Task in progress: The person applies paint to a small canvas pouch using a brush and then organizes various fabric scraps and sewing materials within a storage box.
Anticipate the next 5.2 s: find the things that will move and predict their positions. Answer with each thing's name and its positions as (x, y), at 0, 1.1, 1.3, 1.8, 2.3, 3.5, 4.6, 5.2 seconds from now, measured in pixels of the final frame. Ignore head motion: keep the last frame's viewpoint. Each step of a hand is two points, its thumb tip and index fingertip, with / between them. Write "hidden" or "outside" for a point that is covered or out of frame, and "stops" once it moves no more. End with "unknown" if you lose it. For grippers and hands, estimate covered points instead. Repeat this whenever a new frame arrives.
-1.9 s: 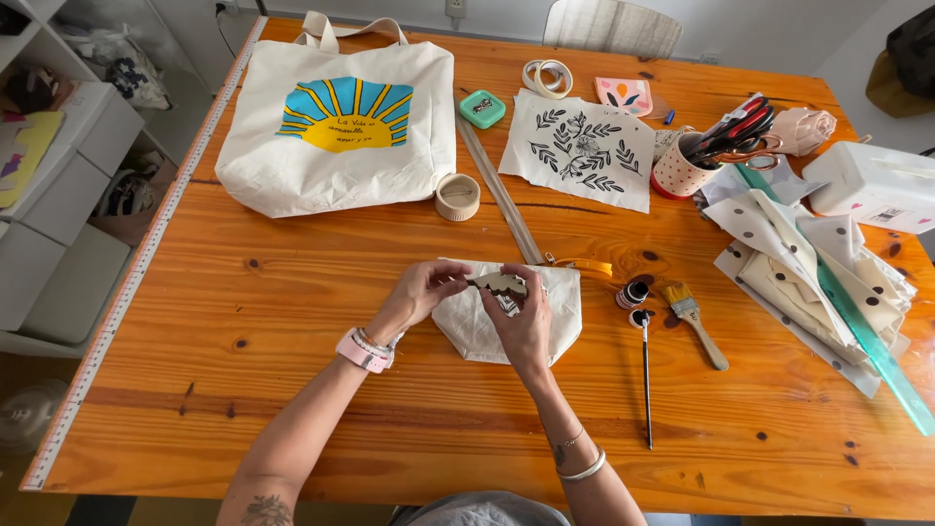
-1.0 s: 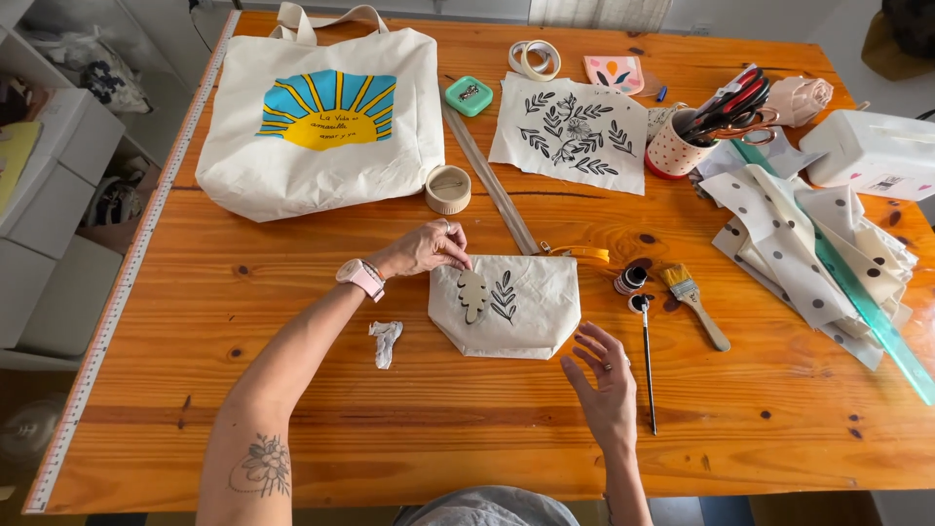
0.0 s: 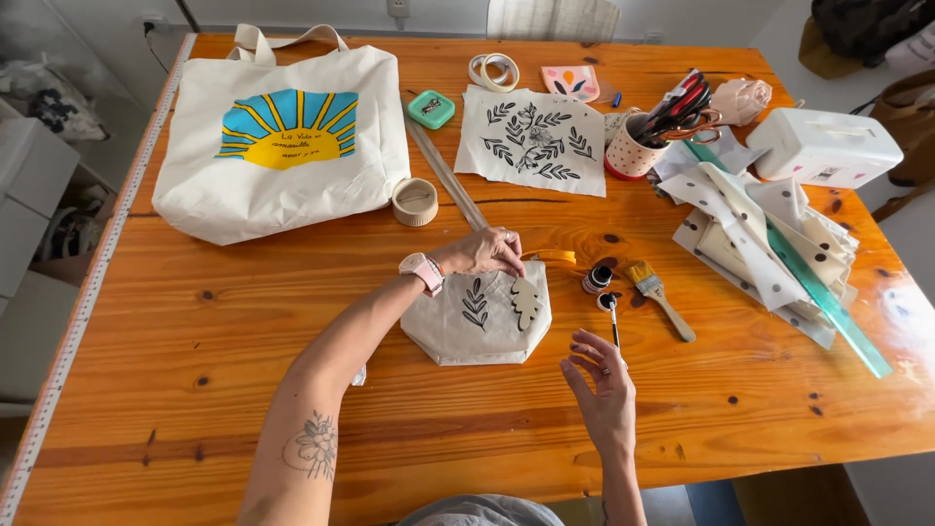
leaf-shaped stamp with black inked face: (524, 302) (429, 296) (429, 300) (434, 302) (434, 303) (453, 252) (437, 282) (461, 258)
left hand: (516, 280)/(524, 274) (419, 327)/(412, 335) (428, 330)/(421, 338) (444, 335)/(435, 340) (448, 334)/(438, 341) (431, 284)/(435, 299) (418, 303)/(407, 308) (441, 285)/(448, 295)
right hand: (566, 364)/(578, 336) (448, 272)/(439, 269) (440, 269)/(429, 272) (441, 271)/(428, 274) (437, 274)/(423, 276) (574, 292)/(565, 278) (464, 272)/(457, 264) (544, 259)/(524, 250)

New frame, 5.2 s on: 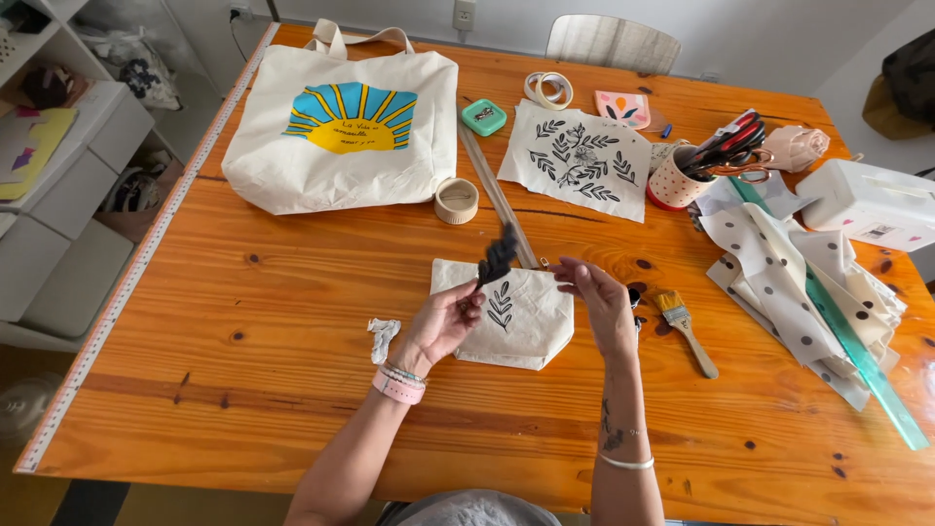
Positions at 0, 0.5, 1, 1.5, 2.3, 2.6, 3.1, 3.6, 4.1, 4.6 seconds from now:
leaf-shaped stamp with black inked face: (498, 257) (529, 301) (551, 312) (573, 323) (591, 338) stops
left hand: (475, 280)/(480, 290) (516, 332)/(527, 340) (538, 346)/(547, 356) (565, 359)/(572, 369) (551, 366)/(563, 383) (503, 368)/(494, 350) outside/(58, 325) outside outside outside
right hand: (580, 267)/(561, 257) (548, 311)/(534, 297) (578, 322)/(556, 306) (594, 343)/(582, 322) (618, 352)/(619, 347) (559, 348)/(566, 337) (229, 334)/(220, 300) outside outside outside

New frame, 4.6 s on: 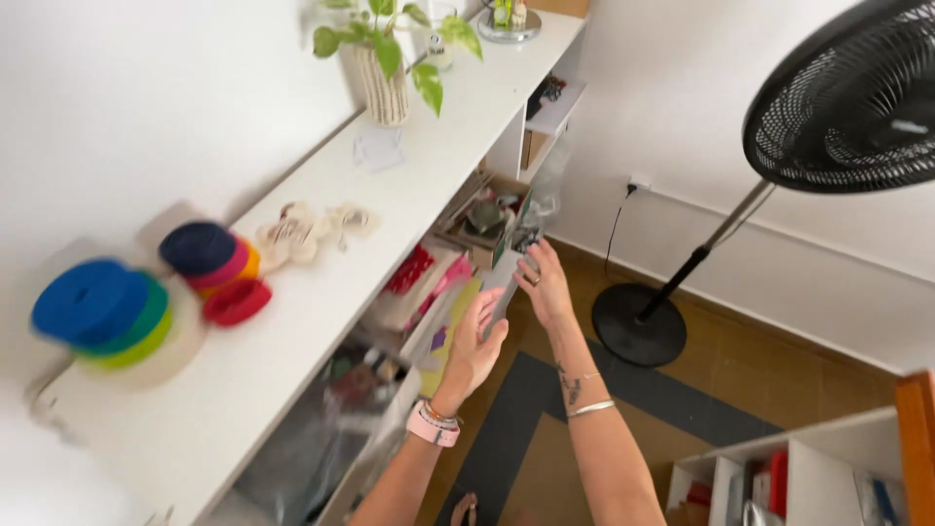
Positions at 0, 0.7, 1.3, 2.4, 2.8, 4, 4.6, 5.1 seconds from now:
cardboard box of craft supplies: (489, 219) (494, 211) (727, 393) outside outside outside stops
left hand: (507, 320)/(497, 292) (505, 196)/(483, 178) (726, 443)/(748, 366) outside outside unknown
right hand: (534, 244)/(541, 241) (525, 218)/(543, 206) (822, 503)/(845, 484) outside outside unknown

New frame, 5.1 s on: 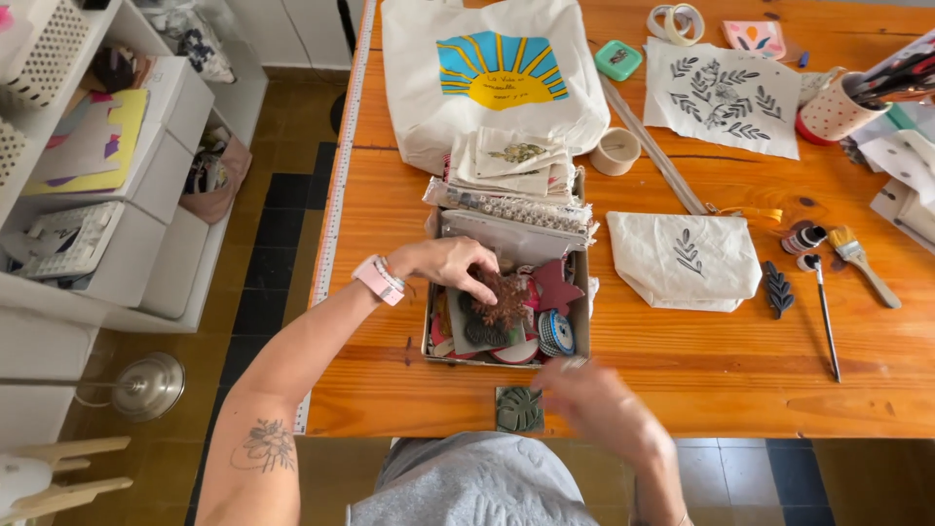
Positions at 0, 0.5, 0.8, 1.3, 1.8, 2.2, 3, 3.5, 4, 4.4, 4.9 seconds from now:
round red stamp: hidden hidden hidden hidden hidden hidden hidden hidden (576, 324) (639, 294) (790, 280)
square green monstera stamp: (519, 408) (542, 403) (534, 327) (573, 292) (583, 274) (572, 292) (593, 305) (518, 294) (516, 317) (515, 335) (515, 335)
brown foliage stamp: (498, 297) (497, 255) (491, 278) (510, 242) (569, 244) (563, 261) (574, 272) (512, 260) hidden hidden hidden
grey-green butterfly stamp: (482, 321) (480, 293) (467, 308) (496, 292) (562, 311) (549, 319) (559, 331) hidden hidden hidden (506, 295)
left hand: (495, 305)/(491, 287) (488, 261)/(489, 229) (486, 302)/(499, 254) (519, 290)/(518, 223) (518, 238)/(528, 238) (503, 311)/(515, 276) (519, 282)/(527, 259) (559, 370)/(560, 369) (565, 326)/(574, 304) (627, 288)/(631, 266) (806, 278)/(787, 272)
right hand: (544, 403)/(534, 387) (553, 409)/(546, 386) (540, 331)/(532, 314) (580, 298)/(584, 282) (593, 270)/(593, 258) (585, 291)/(590, 281) (603, 300)/(620, 289) (521, 290)/(536, 249) (609, 282)/(601, 267) (644, 310)/(656, 279) (794, 287)/(794, 266)

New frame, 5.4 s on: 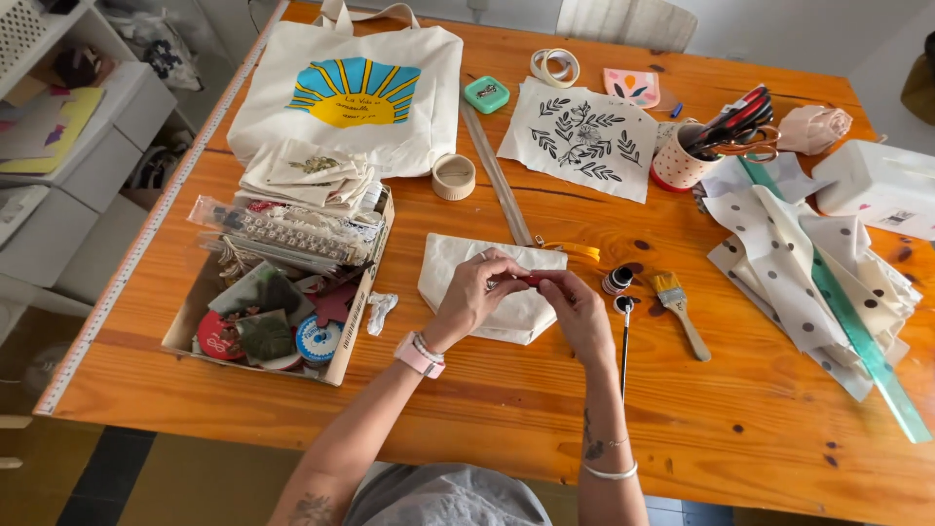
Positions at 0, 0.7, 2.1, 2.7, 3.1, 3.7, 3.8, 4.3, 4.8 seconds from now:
round red stamp: (538, 278) (524, 282) (562, 269) (573, 283) (564, 268) (561, 261) stops
thin black paintbrush: (625, 355) (625, 355) (652, 314) (668, 259) (686, 261) (719, 274) (731, 287) (661, 308) (660, 310)
left hand: (527, 283)/(530, 271) (539, 361)/(542, 317) (570, 295)/(569, 248) (577, 304)/(582, 263) (571, 292)/(574, 248) (569, 289)/(570, 240) (568, 288)/(568, 238) (560, 294)/(564, 242) (561, 295)/(567, 243)
right hand: (542, 282)/(535, 274) (528, 295)/(528, 283) (654, 303)/(673, 289) (642, 257)/(642, 264) (658, 256)/(657, 261) (698, 261)/(686, 270) (705, 267)/(689, 271) (623, 287)/(610, 285) (617, 288)/(605, 287)

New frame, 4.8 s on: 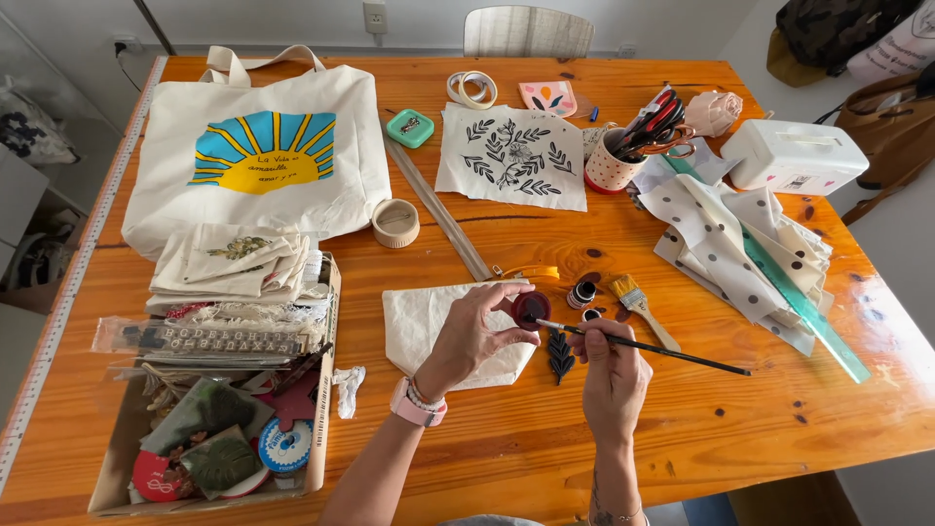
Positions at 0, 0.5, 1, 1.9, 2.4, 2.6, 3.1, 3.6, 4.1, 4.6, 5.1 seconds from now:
thin black paintbrush: (643, 346) (674, 334) (651, 341) (650, 346) (652, 344) (650, 346) (649, 347) (647, 351) (651, 354) (659, 355) (664, 356)
right hand: (596, 331)/(583, 329) (648, 311)/(640, 308) (630, 325)/(626, 315) (612, 333)/(597, 332) (615, 332)/(599, 330) (611, 334)/(595, 331) (608, 335)/(592, 330) (605, 339)/(590, 336) (609, 342)/(595, 336) (615, 341)/(600, 337) (619, 342)/(605, 336)

